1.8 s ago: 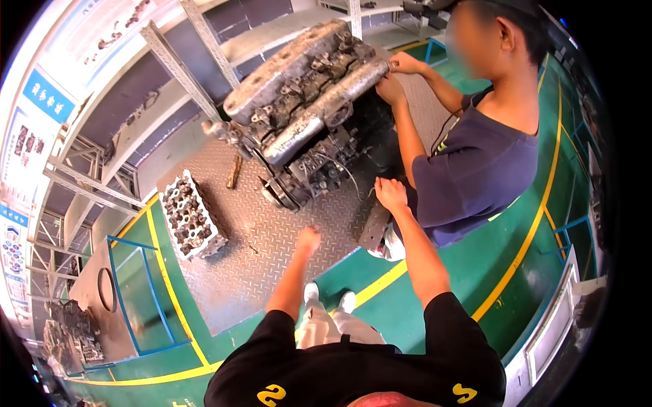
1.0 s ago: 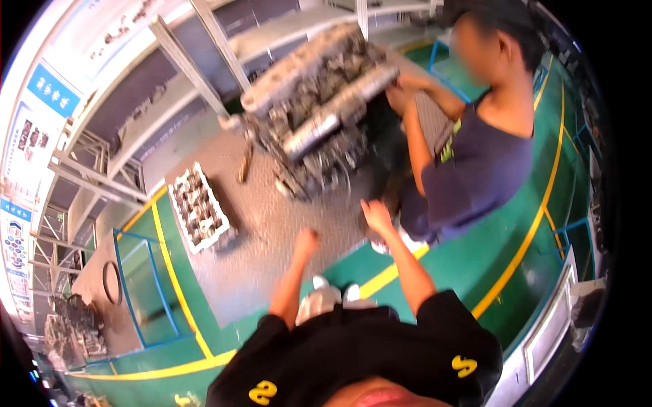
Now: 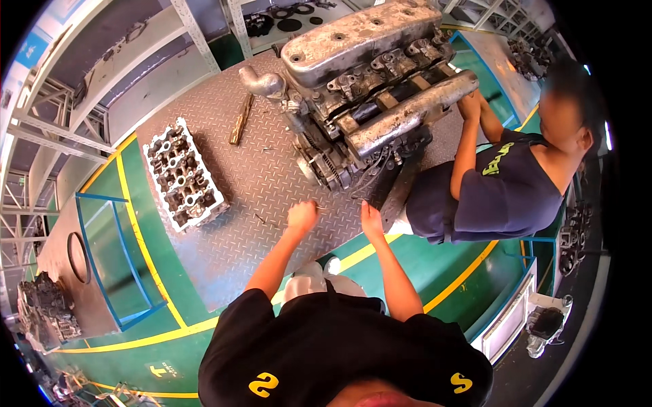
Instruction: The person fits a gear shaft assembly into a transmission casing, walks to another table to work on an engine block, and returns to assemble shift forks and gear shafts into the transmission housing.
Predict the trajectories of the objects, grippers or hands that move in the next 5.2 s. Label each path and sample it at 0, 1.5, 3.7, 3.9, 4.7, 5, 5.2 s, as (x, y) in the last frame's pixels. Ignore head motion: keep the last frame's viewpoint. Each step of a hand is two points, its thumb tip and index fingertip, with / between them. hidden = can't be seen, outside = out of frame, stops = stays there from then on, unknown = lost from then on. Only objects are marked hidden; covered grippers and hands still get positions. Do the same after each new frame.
left hand: (314, 206)/(310, 206) (342, 219)/(337, 220) (271, 361)/(273, 358) (270, 363)/(276, 360) (206, 398)/(208, 395) outside outside
right hand: (364, 201)/(363, 211) (354, 183)/(349, 187) (296, 176)/(302, 177) (228, 233)/(234, 233) (141, 382)/(142, 380) (138, 333)/(137, 330) (144, 341)/(143, 338)

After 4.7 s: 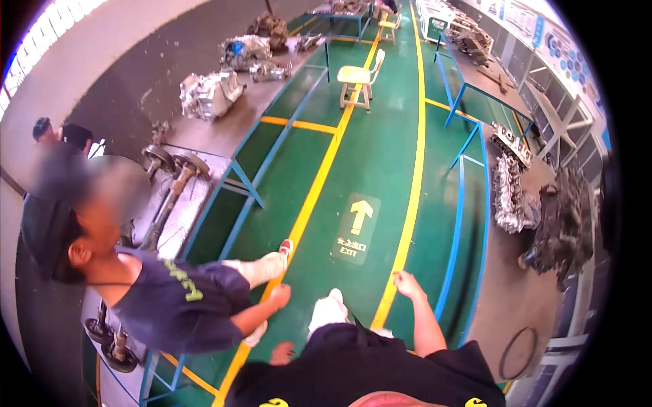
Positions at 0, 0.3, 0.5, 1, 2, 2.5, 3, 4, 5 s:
metal shift fork on rod: hidden hidden hidden hidden hidden (288, 81) (288, 81) hidden (322, 55)
left hand: (298, 344)/(297, 338) (288, 286)/(287, 288) (314, 246)/(313, 248) (318, 248)/(309, 255) (318, 150)/(312, 158) (292, 106)/(292, 108) (300, 82)/(295, 82) (277, 80)/(274, 83) (316, 50)/(320, 52)
right hand: (396, 277)/(395, 276) (429, 329)/(432, 329) (417, 316)/(419, 317) (406, 117)/(406, 119) (392, 121)/(393, 125) (327, 82)/(328, 85) (344, 63)/(347, 65) (317, 45)/(314, 44) (338, 59)/(334, 58)

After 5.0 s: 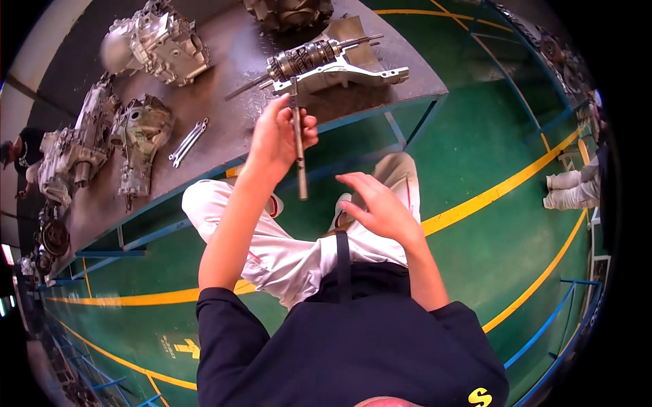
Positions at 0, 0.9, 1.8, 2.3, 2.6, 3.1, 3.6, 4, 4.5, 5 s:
metal shift fork on rod: (298, 137) (350, 131) (341, 158) (355, 152) (340, 141) (337, 142) (330, 124) (332, 127) (320, 145) (321, 134)
left hand: (288, 97)/(306, 112) (234, 96)/(240, 93) unknown
right hand: (345, 202)/(344, 177) (355, 151)/(356, 165) (342, 181)/(344, 190) (367, 168)/(357, 187) (371, 161)/(367, 173) (364, 162)/(354, 173) (356, 154)/(345, 168) (339, 155)/(344, 160) (329, 166)/(332, 163) (344, 162)/(347, 161)

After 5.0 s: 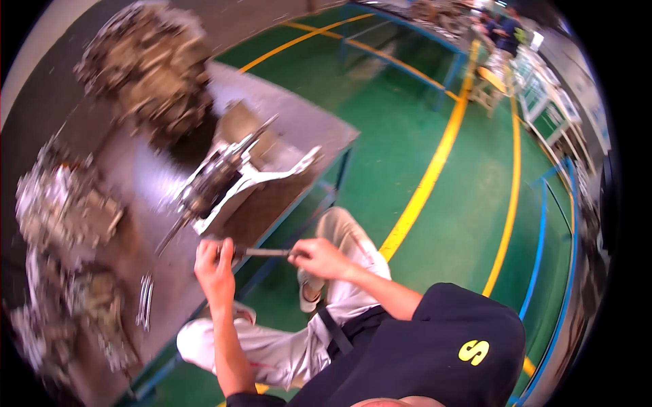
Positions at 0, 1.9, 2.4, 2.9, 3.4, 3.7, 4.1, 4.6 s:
metal shift fork on rod: (261, 252) (154, 228) (173, 223) (156, 229) (151, 233) (162, 235) (166, 233) (157, 249)
left hand: (228, 243)/(225, 253) (122, 239)/(134, 241) (135, 224)/(152, 228) (117, 241)/(135, 239) (115, 245)/(131, 244) (126, 239)/(141, 245) (148, 243)/(147, 245) (199, 232)/(186, 219)
right hand: (293, 261)/(295, 258) (293, 143)/(282, 111) (293, 139)/(279, 112) (294, 140)/(291, 130) (290, 142)/(291, 131) (283, 152)/(285, 138) (279, 152)/(283, 140) (179, 256)/(174, 245)

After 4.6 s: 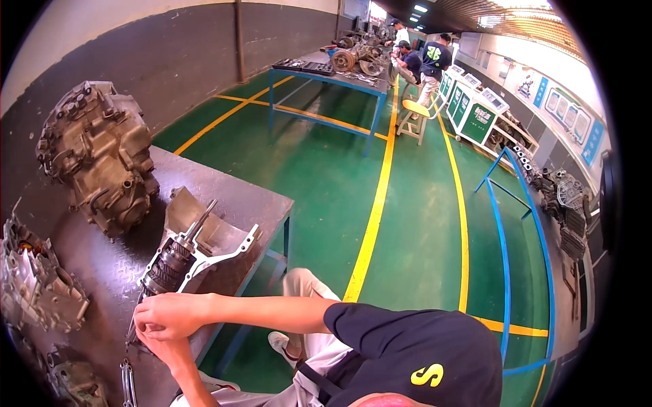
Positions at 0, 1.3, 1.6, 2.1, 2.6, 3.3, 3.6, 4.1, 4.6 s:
left hand: (166, 315)/(152, 303) (151, 322)/(138, 311) (153, 320)/(147, 317) (150, 318)/(143, 316) (149, 313)/(144, 312) (140, 303)/(139, 307) (142, 308)/(147, 316) (136, 300)/(135, 306) (137, 301)/(139, 309)
right hand: (153, 337)/(147, 328) (204, 247)/(189, 243) (217, 225)/(206, 215) (197, 228)/(203, 221) (182, 238)/(203, 232) (176, 232)/(192, 226) (179, 233)/(191, 227) (188, 226)/(195, 225) (188, 225)/(198, 226)

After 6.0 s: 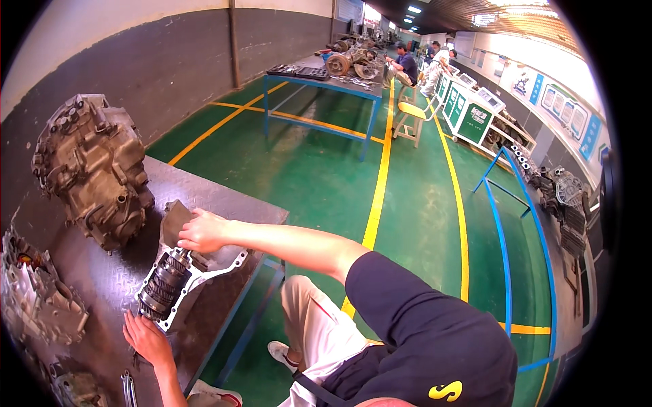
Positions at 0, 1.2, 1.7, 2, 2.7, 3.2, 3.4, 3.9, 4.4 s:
left hand: (142, 319)/(133, 314) (173, 339)/(146, 320) (133, 322)/(122, 319) (135, 319)/(129, 319) (123, 301)/(116, 298) (121, 305)/(120, 306) (125, 308)/(123, 308) (137, 320)/(138, 323) (141, 317)/(142, 324)
right hand: (182, 244)/(189, 241) (215, 251)/(186, 236) (196, 230)/(189, 211) (187, 237)/(187, 216) (177, 227)/(187, 218) (171, 227)/(185, 224) (172, 230)/(186, 227) (185, 243)/(189, 237) (190, 243)/(178, 236)

